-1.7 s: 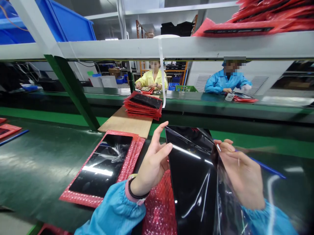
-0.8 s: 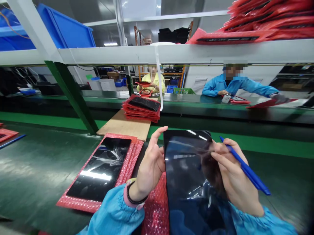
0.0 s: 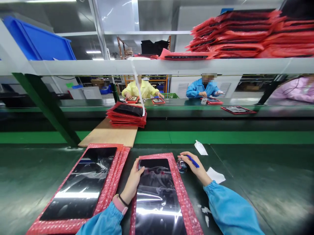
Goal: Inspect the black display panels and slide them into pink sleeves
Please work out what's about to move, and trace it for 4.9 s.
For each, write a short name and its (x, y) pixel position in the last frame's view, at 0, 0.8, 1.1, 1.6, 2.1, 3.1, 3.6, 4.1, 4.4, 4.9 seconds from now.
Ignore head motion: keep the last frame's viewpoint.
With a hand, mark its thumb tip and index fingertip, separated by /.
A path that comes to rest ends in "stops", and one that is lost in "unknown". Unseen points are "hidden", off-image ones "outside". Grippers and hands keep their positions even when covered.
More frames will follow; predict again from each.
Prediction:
blue pen: (193, 161) (180, 209) (183, 204) (187, 200) (188, 191) (186, 196) (191, 191) (217, 190) (215, 174) (216, 163)
black display panel: (157, 197) (154, 200) (155, 198) (150, 199) (87, 182) stops
black display panel: hidden hidden hidden (171, 169) (171, 169) (158, 193) (161, 193) (156, 173) (160, 164) (156, 153)
pink bubble-wrap sleeve: (178, 191) (178, 191) (175, 182) (127, 213) (101, 206) (116, 185) (116, 185) (116, 185) hidden hidden
left hand: (144, 165)/(142, 157) (141, 189)/(139, 186) (142, 178)/(141, 178) (142, 179)/(139, 166) (84, 169)/(86, 157) (139, 193)/(139, 182) (155, 184)/(150, 172) (144, 159)/(141, 150) (145, 149)/(141, 137) (141, 139)/(136, 127)
right hand: (181, 156)/(181, 156) (165, 207)/(158, 197) (165, 201)/(160, 194) (171, 195)/(166, 190) (178, 176)/(169, 178) (167, 195)/(177, 203) (175, 181)/(178, 192) (199, 166)/(187, 164) (188, 159)/(181, 155) (185, 151)/(179, 146)

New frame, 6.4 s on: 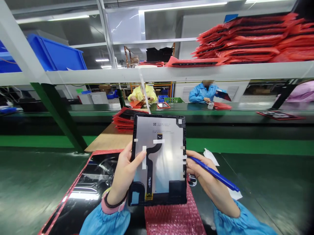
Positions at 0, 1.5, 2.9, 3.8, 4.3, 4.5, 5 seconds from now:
blue pen: (213, 173) (221, 198) (224, 205) (200, 204) (257, 217) (251, 204) (239, 179)
black display panel: (159, 159) (173, 164) (157, 180) (160, 186) (171, 187) (178, 194) (190, 193)
left hand: (147, 149)/(146, 140) (133, 144)/(134, 144) (122, 146)/(127, 152) (135, 163)/(137, 167) (142, 180)/(150, 191) (151, 185)/(155, 180) (179, 217)/(146, 158)
right hand: (187, 160)/(183, 151) (204, 188)/(183, 163) (183, 184)/(174, 179) (173, 211)/(198, 177) (204, 186)/(213, 207) unknown

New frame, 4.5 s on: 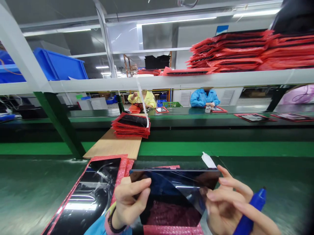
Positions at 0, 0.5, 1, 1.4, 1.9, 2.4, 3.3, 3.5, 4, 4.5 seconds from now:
blue pen: (239, 203) (229, 180) (218, 168) (220, 168) (218, 166) (219, 166) (220, 167) (227, 176) hidden hidden
black display panel: (173, 196) (184, 195) (180, 195) (176, 198) (178, 197) (171, 193) (182, 194) (181, 196) (169, 192) (167, 187)
left hand: (148, 189)/(150, 182) (172, 217)/(142, 162) (155, 197)/(154, 157) (148, 165)/(150, 147) (155, 177)/(149, 145) (169, 211)/(151, 145) (156, 178)/(151, 145) (166, 185)/(163, 154) (148, 208)/(156, 217) (154, 215)/(158, 227)

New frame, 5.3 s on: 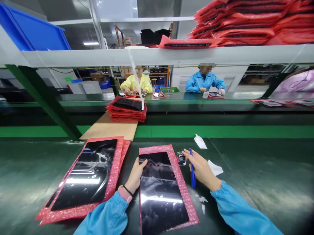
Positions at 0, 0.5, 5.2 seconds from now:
blue pen: (192, 170) (197, 194) hidden
left hand: (150, 159)/(146, 157) (141, 182)/(136, 171) unknown
right hand: (191, 163)/(181, 157) (187, 181)/(185, 182) unknown

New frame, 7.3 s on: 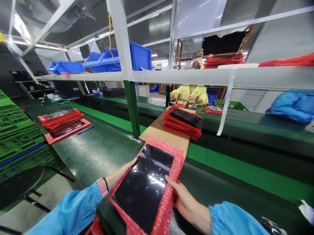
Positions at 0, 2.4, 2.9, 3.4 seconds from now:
stack of panels in pink sleeves: (147, 206) (147, 206) (154, 177) (158, 178)
black panel with pink sleeve: (146, 185) (155, 155) (149, 166) (156, 175)
stack of panels in pink sleeves: (183, 122) (183, 112) stops
left hand: (138, 160)/(144, 172) (170, 108)/(169, 108) (144, 147)/(148, 157) (151, 152)/(153, 158)
right hand: (167, 179)/(165, 178) (197, 118)/(196, 118) (180, 171)/(173, 175) (170, 171)/(165, 172)

